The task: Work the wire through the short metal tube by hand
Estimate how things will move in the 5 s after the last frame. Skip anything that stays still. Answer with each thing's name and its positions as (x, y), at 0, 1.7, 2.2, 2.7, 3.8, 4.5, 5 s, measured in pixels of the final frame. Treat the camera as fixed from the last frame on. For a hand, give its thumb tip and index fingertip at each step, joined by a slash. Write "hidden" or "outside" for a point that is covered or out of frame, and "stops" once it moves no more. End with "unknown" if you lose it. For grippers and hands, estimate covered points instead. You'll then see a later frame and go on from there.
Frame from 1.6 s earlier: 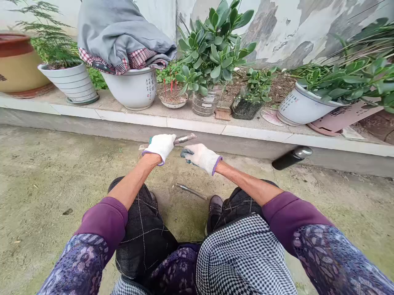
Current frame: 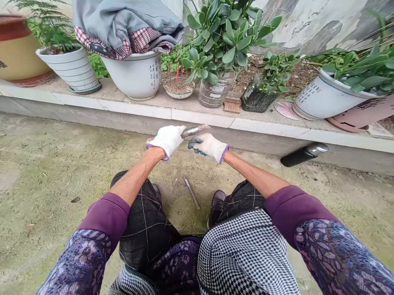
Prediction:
thick wire-wrapped stick: (179, 135) (178, 143) (181, 148) (178, 137) (178, 137) (180, 147) (182, 139)
thin wire-wrapped stick: (192, 193) (184, 193) (193, 194) (189, 194) (187, 192) (179, 186) (180, 187)
left hand: (183, 135)/(182, 134) (181, 144)/(182, 144) (185, 149)/(186, 150) (182, 137)/(181, 137) (181, 136)/(180, 135) (183, 147)/(185, 148) (188, 141)/(188, 140)
right hand: (191, 147)/(191, 149) (197, 138)/(195, 141) (199, 138)/(198, 140) (191, 147)/(190, 149) (191, 145)/(190, 147) (198, 140)/(198, 143) (199, 133)/(199, 137)

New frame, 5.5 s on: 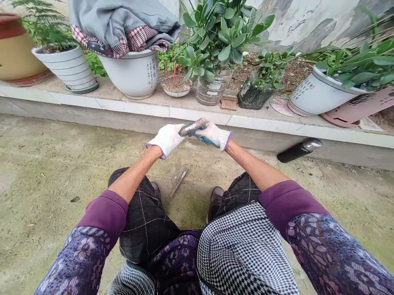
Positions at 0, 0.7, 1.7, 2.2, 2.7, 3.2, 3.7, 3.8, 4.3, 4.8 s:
thick wire-wrapped stick: (179, 134) hidden (174, 133) (175, 142) (177, 135) (175, 143) (182, 133) (182, 129) (186, 134) (168, 136)
thin wire-wrapped stick: (179, 183) (176, 182) (174, 180) (173, 175) (174, 177) (174, 179) (176, 178) (175, 179) (180, 192) (182, 176)
right hand: (191, 133)/(195, 134) (188, 140)/(188, 142) (188, 139)/(188, 141) (194, 137)/(195, 139) unknown

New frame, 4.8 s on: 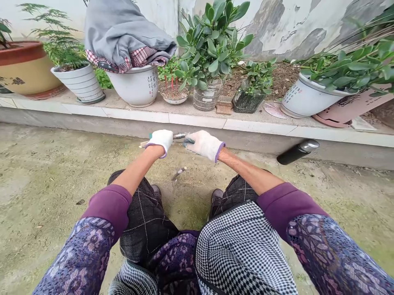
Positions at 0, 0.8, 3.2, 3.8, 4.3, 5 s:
thick wire-wrapped stick: (167, 139) (175, 136) (122, 135) (168, 131) (161, 130) (155, 132)
thin wire-wrapped stick: (179, 174) (194, 169) (226, 172) stops
left hand: (170, 138)/(169, 139) (188, 138)/(186, 135) (124, 120)/(128, 123) (179, 130)/(178, 135) (172, 126)/(171, 130) (167, 127)/(165, 131)
right hand: (186, 146)/(187, 147) (188, 136)/(189, 138) (213, 130)/(212, 128) (174, 139)/(175, 141) (185, 137)/(182, 141) (187, 144)/(188, 143)

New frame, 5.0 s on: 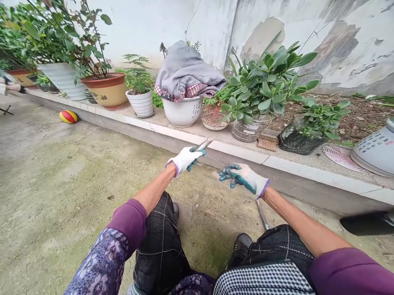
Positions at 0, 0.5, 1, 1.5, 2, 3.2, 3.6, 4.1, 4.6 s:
thick wire-wrapped stick: (194, 154) (193, 151) (215, 183) (206, 161) (213, 176) (208, 162) (206, 168) (212, 170) (203, 165)
left hand: (206, 152)/(203, 155) (203, 156)/(203, 154) (224, 190)/(223, 190) (210, 163)/(208, 163) (217, 178)/(217, 179) (212, 163)/(212, 162) (208, 168)/(209, 169) (215, 171)/(215, 171) (207, 166)/(207, 166)
right hand: (225, 174)/(225, 172) (233, 177)/(229, 177) (239, 170)/(235, 171) (224, 190)/(220, 190) (235, 171)/(230, 171) (222, 186)/(221, 187) (229, 167)/(224, 166) (230, 171)/(226, 171) (222, 178)/(219, 180)

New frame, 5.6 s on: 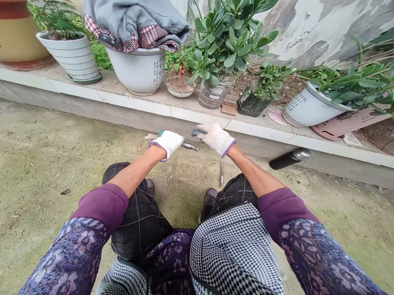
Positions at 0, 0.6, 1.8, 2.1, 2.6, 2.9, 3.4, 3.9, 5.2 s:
thick wire-wrapped stick: (173, 142) (172, 131) (172, 141) (178, 140) (168, 137) (178, 140) (172, 132) (180, 142) (176, 130)
thin wire-wrapped stick: (222, 171) (216, 175) (207, 175) (207, 173) (207, 173) (206, 171) (204, 171) (200, 174) (195, 177)
left hand: (176, 143)/(177, 144) (177, 130)/(176, 130) (175, 142)/(176, 143) (183, 140)/(183, 140) (174, 136)/(173, 137) (181, 141)/(182, 141) (177, 133)/(176, 134) (184, 143)/(184, 143) (184, 131)/(183, 133)
right hand: (195, 135)/(192, 137) (186, 152)/(184, 154) (191, 139)/(190, 140) (197, 135)/(194, 138) (186, 144)/(186, 146) (197, 131)/(193, 133) (186, 145)/(185, 148) (199, 132)/(195, 134) (190, 140)/(190, 144)

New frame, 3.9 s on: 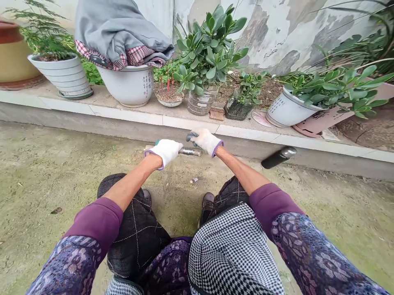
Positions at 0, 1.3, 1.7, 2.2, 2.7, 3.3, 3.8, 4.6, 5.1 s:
thick wire-wrapped stick: (174, 150) (169, 139) (172, 148) (170, 137) (176, 143) (169, 147) (172, 148) (174, 150) (164, 145)
thin wire-wrapped stick: (194, 180) (188, 185) (189, 184) (183, 181) (186, 184) (177, 182) (181, 183) (189, 187) (176, 171)
left hand: (177, 151)/(177, 151) (177, 140)/(176, 141) (177, 149)/(177, 151) (175, 138)/(173, 140) (184, 145)/(183, 147) (175, 146)/(174, 148) (179, 149)/(177, 152) (178, 150)/(177, 152) (169, 144)/(168, 145)
right hand: (190, 140)/(187, 142) (183, 148)/(183, 152) (191, 145)/(190, 146) (182, 150)/(183, 153) (194, 144)/(190, 146) (187, 142)/(187, 143) (188, 141)/(186, 144) (192, 137)/(189, 139) (181, 149)/(181, 151)

